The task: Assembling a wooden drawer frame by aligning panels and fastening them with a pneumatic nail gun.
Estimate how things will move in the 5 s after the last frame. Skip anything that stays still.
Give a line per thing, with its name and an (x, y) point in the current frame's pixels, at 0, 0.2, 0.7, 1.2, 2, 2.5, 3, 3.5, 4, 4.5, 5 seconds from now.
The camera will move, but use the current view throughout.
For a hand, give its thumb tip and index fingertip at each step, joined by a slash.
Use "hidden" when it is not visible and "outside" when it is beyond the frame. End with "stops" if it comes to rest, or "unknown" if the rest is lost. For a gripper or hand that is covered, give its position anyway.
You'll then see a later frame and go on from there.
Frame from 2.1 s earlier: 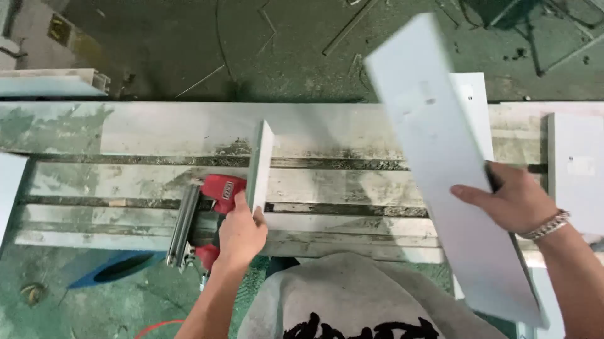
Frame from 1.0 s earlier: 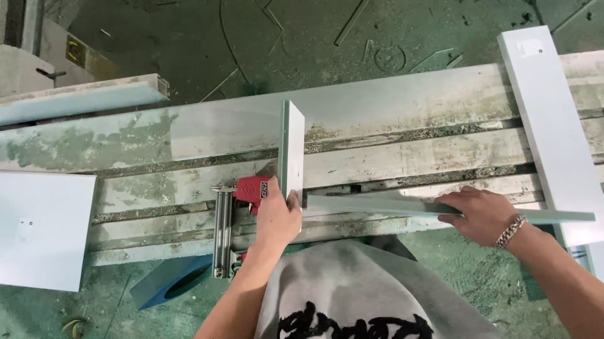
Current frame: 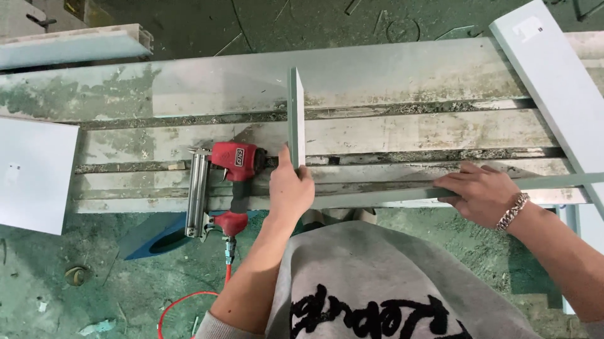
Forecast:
short white panel: (296, 124) (295, 124) (297, 124) (302, 181) stops
long white panel: (444, 193) (447, 195) (447, 198) (448, 201) (408, 208) (391, 211) (387, 211) (383, 212) (376, 213) (367, 212) (367, 212)
red pneumatic nail gun: (226, 182) (226, 182) (226, 182) (224, 176) (253, 218) (267, 211) (268, 209) (270, 210) (272, 209) stops
left hand: (301, 169)/(284, 147) (303, 167)/(287, 144) (314, 159)/(287, 141) (258, 199)/(219, 169) (247, 246)/(239, 251) (251, 239)/(264, 230) (249, 240)/(263, 230) (249, 240)/(254, 237) (248, 239)/(264, 229) stops
right hand: (452, 199)/(434, 183) (446, 200)/(435, 187) (444, 205)/(435, 189) (426, 214)/(424, 168) (313, 213)/(317, 194) (308, 211)/(320, 194) (315, 207)/(314, 171) (311, 204)/(298, 194) (310, 207)/(301, 194) stops

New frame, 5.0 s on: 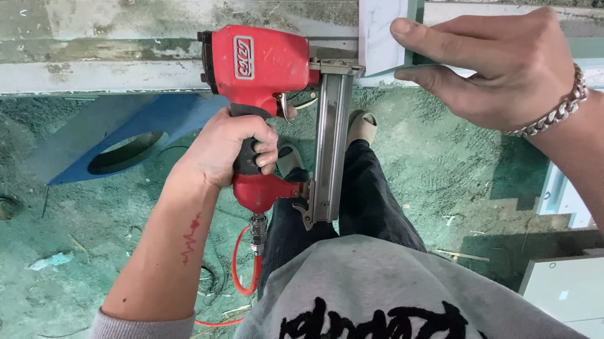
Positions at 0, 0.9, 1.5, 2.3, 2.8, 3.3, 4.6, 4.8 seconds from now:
long white panel: (580, 57) (588, 51) (598, 46) outside outside outside outside outside
red pneumatic nail gun: (274, 104) (268, 109) (269, 102) (298, 59) (290, 85) (283, 74) outside outside
left hand: (272, 136)/(295, 122) (277, 140)/(294, 134) (278, 138)/(301, 124) (283, 149)/(304, 131) (279, 162)/(297, 144) (275, 151)/(300, 130) outside (248, 12)/outside
right hand: (397, 76)/(403, 31) (405, 71)/(408, 34) (405, 72)/(405, 37) (467, 89)/(486, 54) (469, 98)/(483, 62) (458, 99)/(485, 54) (462, 84)/(478, 55) (469, 75)/(485, 42)

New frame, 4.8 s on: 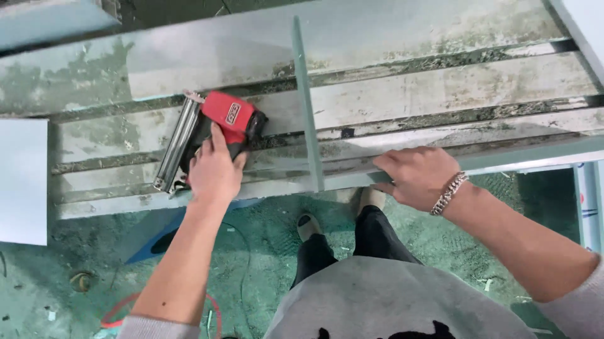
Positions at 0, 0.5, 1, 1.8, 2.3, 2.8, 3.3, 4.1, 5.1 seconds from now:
short white panel: (307, 104) (303, 100) (319, 138) outside (526, 62) (526, 54) stops
long white panel: (481, 162) (514, 157) outside (369, 9) (345, 14) (352, 5) stops
long white panel: (585, 33) (585, 33) (585, 33) (585, 33) (585, 33) outside outside (368, 186) (377, 151)
red pneumatic nail gun: (212, 134) (138, 138) stops
left hand: (244, 159)/(214, 128) (330, 141)/(309, 133) (402, 186)/(390, 165) (290, 50)/outside (238, 45)/(247, 17) (271, 84)/(262, 47) (250, 174)/(224, 150) (155, 154)/(148, 123) (310, 172)/(297, 159)
right hand: (378, 184)/(382, 166) (536, 141)/(489, 168) outside (462, 7)/outside (410, 6)/outside outside outside (399, 229)/(391, 175) (502, 163)/(507, 148)

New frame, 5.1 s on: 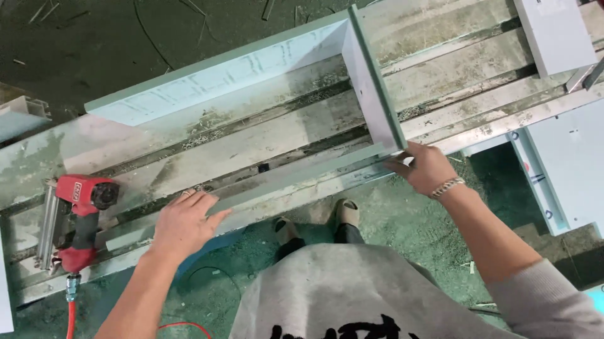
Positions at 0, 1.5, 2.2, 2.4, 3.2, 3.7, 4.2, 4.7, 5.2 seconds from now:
long white panel: (293, 177) (288, 175) (272, 183) (272, 183) (251, 186) (260, 180) stops
red pneumatic nail gun: (77, 215) (77, 215) (26, 240) (121, 215) (494, 116) (450, 137) (435, 154) (440, 147) (439, 148)
left hand: (227, 211)/(215, 202) (226, 203)/(215, 180) (45, 265)/(44, 281) unknown
right hand: (389, 165)/(391, 151) (381, 152)/(392, 148) (437, 178)/(455, 144) (394, 232)/(376, 182) (514, 127)/(473, 110) (469, 146)/(478, 147) (461, 160)/(441, 162) (460, 154)/(452, 157) (460, 155)/(450, 158)

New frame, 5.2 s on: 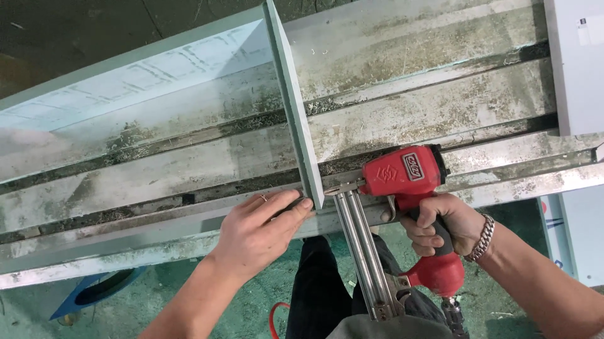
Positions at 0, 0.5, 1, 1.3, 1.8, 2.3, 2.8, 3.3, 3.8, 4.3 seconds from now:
long white panel: (151, 231) (151, 234) (155, 232) (152, 233) (151, 235) (157, 229) (162, 226) (164, 227) (165, 228) (170, 228)
red pneumatic nail gun: (398, 211) (398, 210) (399, 210) (396, 210) (398, 210) (398, 210) (399, 210) (398, 208) (399, 209) (411, 205)
right hand: (422, 226)/(409, 226) (427, 225)/(407, 223) (426, 225)/(414, 224) (425, 224)/(410, 224) (429, 225)/(403, 222) (428, 226)/(398, 220) (428, 227)/(388, 215) (428, 225)/(396, 218) stops

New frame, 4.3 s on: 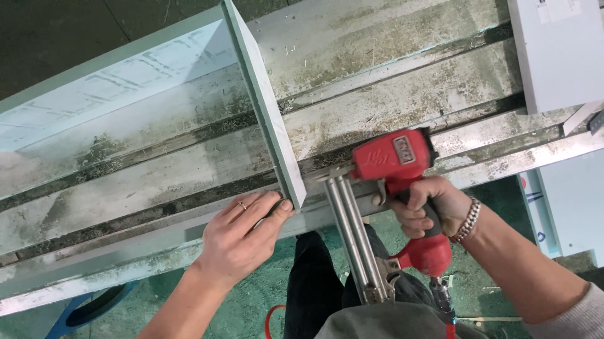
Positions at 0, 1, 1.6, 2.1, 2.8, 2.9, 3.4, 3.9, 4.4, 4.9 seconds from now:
long white panel: (140, 245) (124, 247) (144, 249) (152, 245) (153, 248) (151, 250) (151, 248) (141, 259) stops
red pneumatic nail gun: (387, 196) (560, 77) (392, 196) (378, 207) (383, 206) (388, 203) (386, 210) (383, 211) (388, 211) (380, 213)
left hand: (290, 210)/(286, 209) (284, 218)/(284, 217) (285, 215)/(284, 212) (286, 214)/(286, 211) (284, 213)/(284, 211) (284, 213)/(285, 210) (283, 216)/(286, 212) (275, 235)/(280, 210) (261, 244)/(244, 191) (262, 243)/(245, 189)
right hand: (409, 209)/(380, 209) (518, 136)/(526, 129) (415, 215)/(419, 218) (402, 221)/(367, 219) (406, 219)/(373, 217) (411, 217)/(381, 217) (416, 231)/(378, 227) (412, 231)/(371, 228) (417, 230)/(373, 223) (405, 226)/(368, 224)

